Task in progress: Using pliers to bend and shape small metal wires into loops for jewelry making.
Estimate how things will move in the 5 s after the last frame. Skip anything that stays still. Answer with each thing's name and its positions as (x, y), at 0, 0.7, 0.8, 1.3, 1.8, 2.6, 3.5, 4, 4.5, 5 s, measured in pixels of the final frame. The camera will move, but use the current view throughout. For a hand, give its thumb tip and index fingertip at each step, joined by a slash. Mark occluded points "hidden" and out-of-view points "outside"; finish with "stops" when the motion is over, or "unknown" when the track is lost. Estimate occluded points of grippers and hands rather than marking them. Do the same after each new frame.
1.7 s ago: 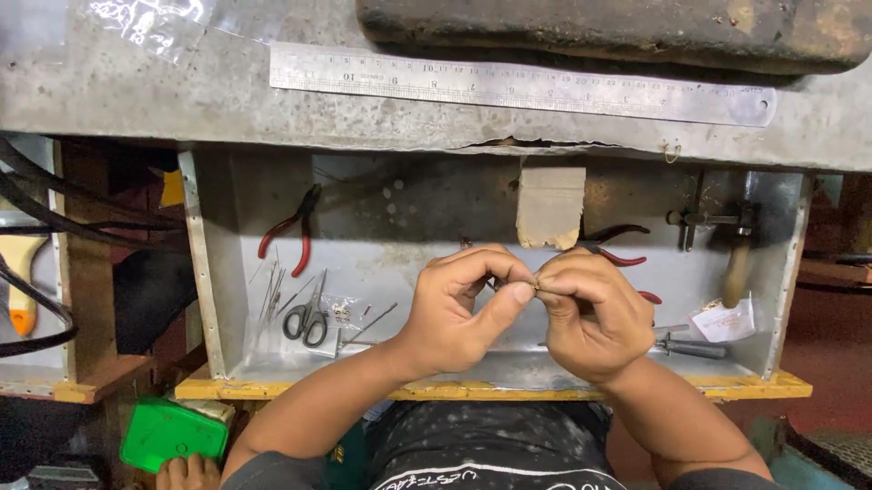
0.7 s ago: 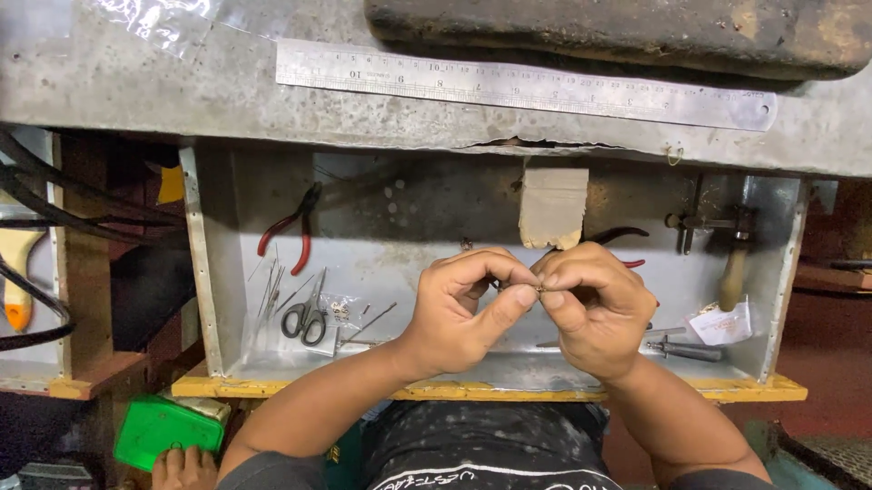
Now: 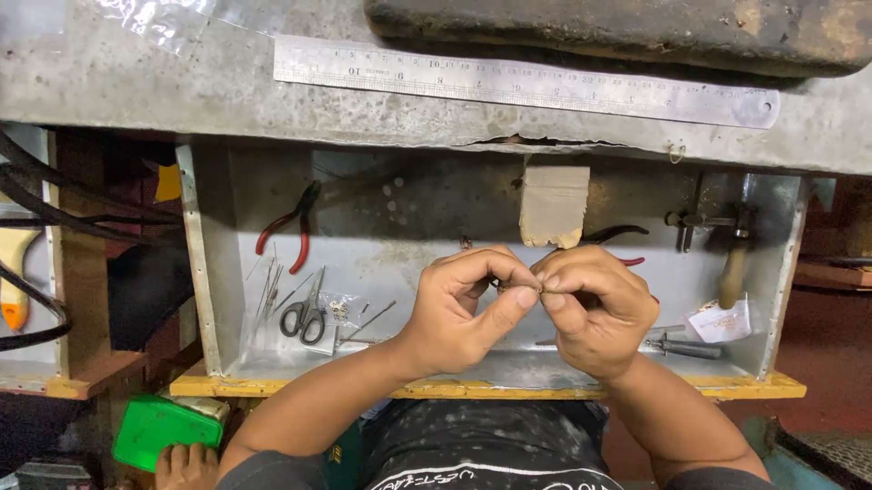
small gold wire chain piece: (540, 287) (542, 290) (543, 290) (542, 289) (541, 290) (527, 282) (511, 273) (510, 273) (549, 304) (548, 301)
left hand: (536, 288)/(535, 294) (539, 291)/(538, 294) (540, 291)/(539, 294) (539, 286)/(539, 295) (538, 288)/(535, 294) (532, 284)/(531, 290) (521, 278)/(523, 285) (519, 275)/(521, 278) (544, 310)/(546, 301) (549, 298)/(546, 305)
right hand: (544, 284)/(549, 288) (553, 284)/(554, 287) (552, 285)/(556, 289) (545, 277)/(553, 285) (549, 280)/(551, 287) (871, 4)/(842, 29) outside outside (581, 306)/(562, 297) (572, 288)/(553, 297)

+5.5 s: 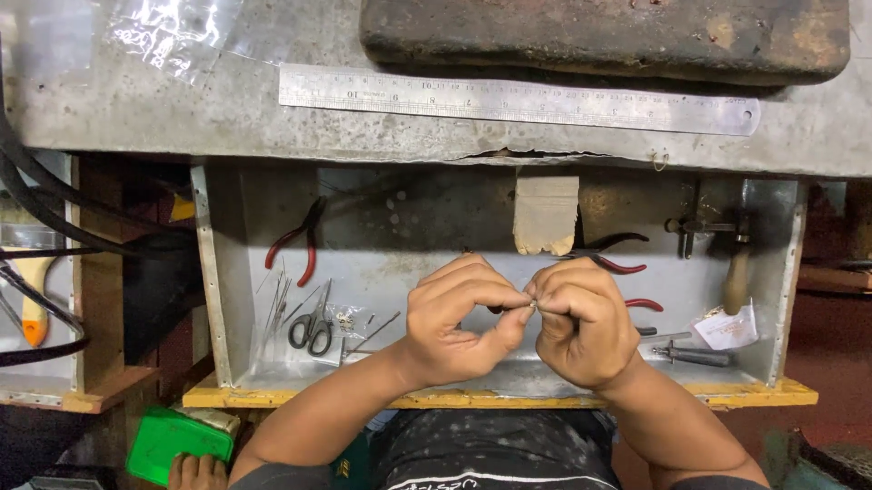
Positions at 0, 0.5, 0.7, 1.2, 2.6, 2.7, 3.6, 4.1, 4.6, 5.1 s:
small gold wire chain piece: (533, 304) (533, 312) (534, 308) (538, 303) (516, 290) (514, 293) stops
pliers with red and dark green handles: (644, 310) (644, 310) (644, 310) hidden (618, 312) (615, 311) (539, 313) stops
left hand: (532, 301)/(530, 305) (531, 305)/(530, 313) (531, 305)/(531, 313) (533, 302)/(536, 299) (511, 290)/(512, 290) (508, 295)/(509, 291) (506, 303)/(509, 296) (507, 302)/(513, 296) (499, 304)/(507, 302) (497, 296)/(508, 294)
right hand: (545, 299)/(540, 298) (550, 294)/(543, 307) (546, 302)/(531, 298) (558, 297)/(552, 299) (636, 315)/(617, 301) (625, 316)/(616, 300) (509, 305)/(502, 295) (509, 302)/(501, 290) (507, 297)/(500, 289) (511, 290)/(501, 281)

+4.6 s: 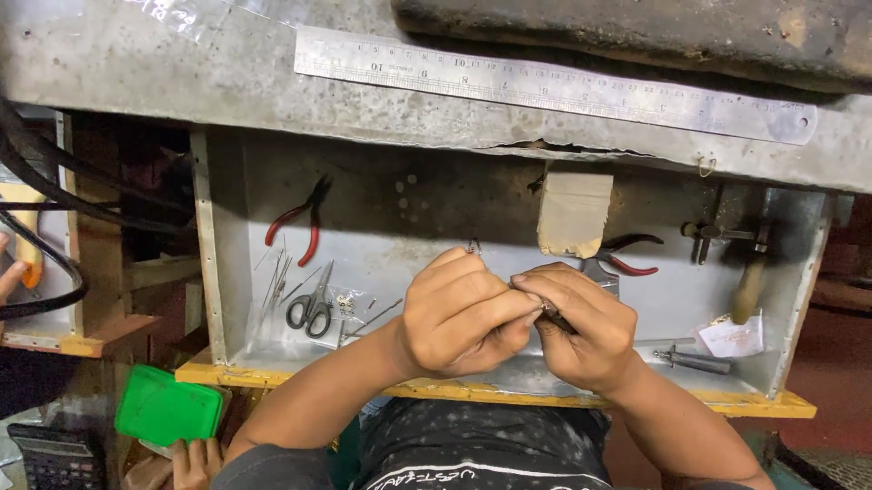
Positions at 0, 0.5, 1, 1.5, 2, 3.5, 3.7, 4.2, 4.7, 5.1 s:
small gold wire chain piece: (544, 306) (543, 301) (542, 290) (554, 307) (564, 306) (546, 311) (549, 311) (549, 315) stops
pliers with red and dark green handles: (559, 317) (558, 314) (560, 306) (613, 304) (621, 299) (560, 321) (561, 320) (558, 322) stops
left hand: (528, 309)/(535, 306) (526, 300)/(536, 297) (526, 295)/(535, 284) (543, 309)/(546, 299) (562, 303)/(564, 303) (528, 316)/(536, 308) (531, 326)/(539, 308) (530, 336)/(538, 317) (533, 321)/(541, 319) (529, 328)/(538, 317)
right hand: (527, 297)/(519, 287) (532, 290)/(521, 279) (538, 280)/(525, 275) (567, 300)/(562, 284) (568, 294)/(565, 304) (524, 307)/(519, 297) (527, 301)/(521, 297) (531, 295)/(521, 310) stops

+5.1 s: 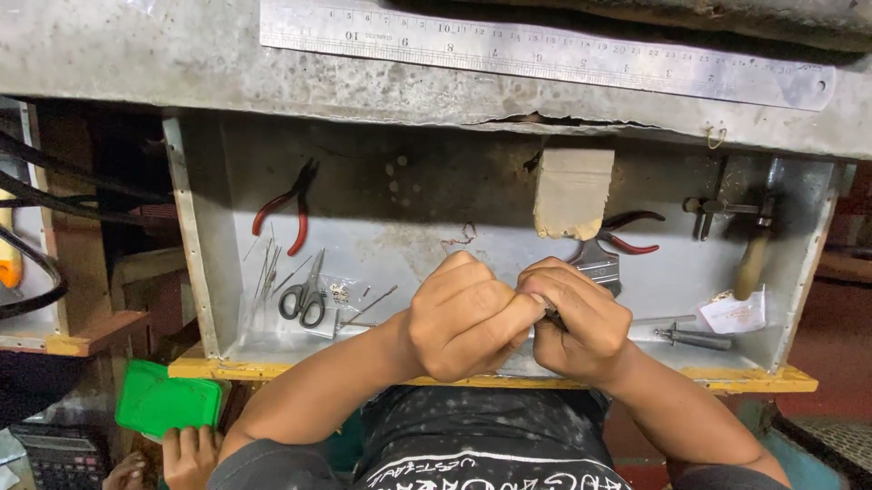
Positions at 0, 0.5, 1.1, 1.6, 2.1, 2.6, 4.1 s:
pliers with red and dark green handles: (555, 314) (553, 309) (551, 313) (551, 312) (568, 302) (565, 298) (617, 331)
left hand: (526, 319)/(535, 306) (529, 327)/(537, 318) (532, 351)/(539, 327) (535, 335)/(535, 320) (536, 298)/(540, 303) (536, 304)/(541, 309) (559, 293)/(563, 302)
right hand: (531, 280)/(519, 298) (529, 289)/(519, 284) (524, 305)/(521, 285) (527, 304)/(522, 289) (560, 263)/(559, 259) (563, 256)/(560, 252) (554, 299)/(561, 299)

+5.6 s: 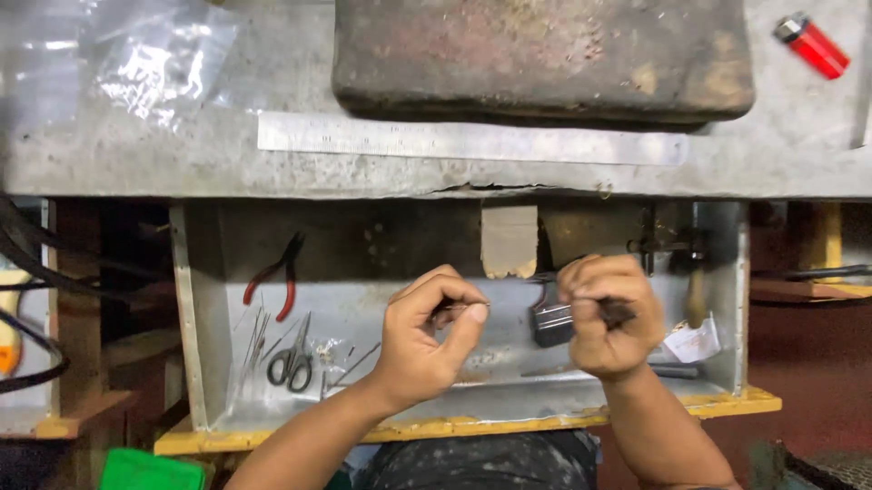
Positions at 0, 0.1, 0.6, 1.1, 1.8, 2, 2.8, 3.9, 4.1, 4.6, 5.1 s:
small gold wire chain piece: (482, 304) (478, 299) (462, 290) (473, 296) hidden hidden (419, 289) (425, 248) (474, 287) (486, 314) (472, 318)
pliers with red and dark green handles: (613, 312) (650, 298) (661, 27) (699, 183) hidden hidden (607, 336) stops
pliers with red and black handles: (556, 275) (556, 275) (556, 275) (556, 275) (556, 275) (556, 275) (556, 275) (556, 275) (556, 275) (556, 275) (575, 274)
left hand: (480, 305)/(480, 316) (473, 302)/(475, 313) (460, 293)/(464, 301) (472, 301)/(477, 301) (519, 282)/(533, 267) (526, 283)/(540, 279) (437, 287)/(444, 290) (442, 247)/(447, 241) (474, 280)/(485, 288) (503, 323)/(508, 319) (497, 324)/(500, 323)
right hand: (584, 299)/(583, 294) (617, 280)/(617, 275) (629, 45)/(629, 27) (665, 134)/(655, 167) (483, 270)/(487, 267) (482, 262)/(485, 261) (588, 311)/(594, 299) (426, 303)/(430, 311) (507, 334)/(517, 337) (509, 313)/(517, 319) (590, 258)/(584, 249)

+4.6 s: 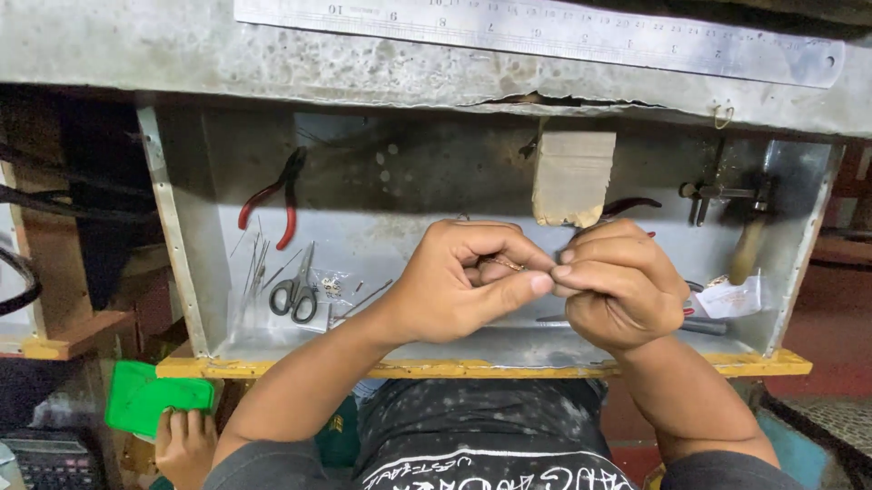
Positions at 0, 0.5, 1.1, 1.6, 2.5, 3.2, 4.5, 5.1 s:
small gold wire chain piece: (525, 268) (510, 274) (497, 274) (511, 280) (559, 292) (516, 281) (509, 312) (508, 311)
pliers with red and dark green handles: (689, 299) (689, 299) (689, 299) (689, 299) (689, 299) (689, 299) (576, 311) (554, 306)
pliers with red and black handles: (624, 212) (618, 219) (621, 256) (613, 282) (623, 307) (688, 184) (702, 240) (702, 240)
left hand: (548, 283)/(554, 277) (543, 286)/(545, 283) (529, 286)/(531, 275) (538, 285)/(534, 282) (548, 286)/(558, 295) (527, 281)/(520, 284) (519, 314)/(524, 317) (522, 311)/(524, 316)
right hand: (552, 268)/(559, 274) (641, 201)/(633, 190) (606, 237)/(579, 239) (575, 285)/(556, 280) (569, 277)/(563, 286) (673, 192)/(658, 228) (558, 261)/(556, 249) (553, 259)/(553, 258)

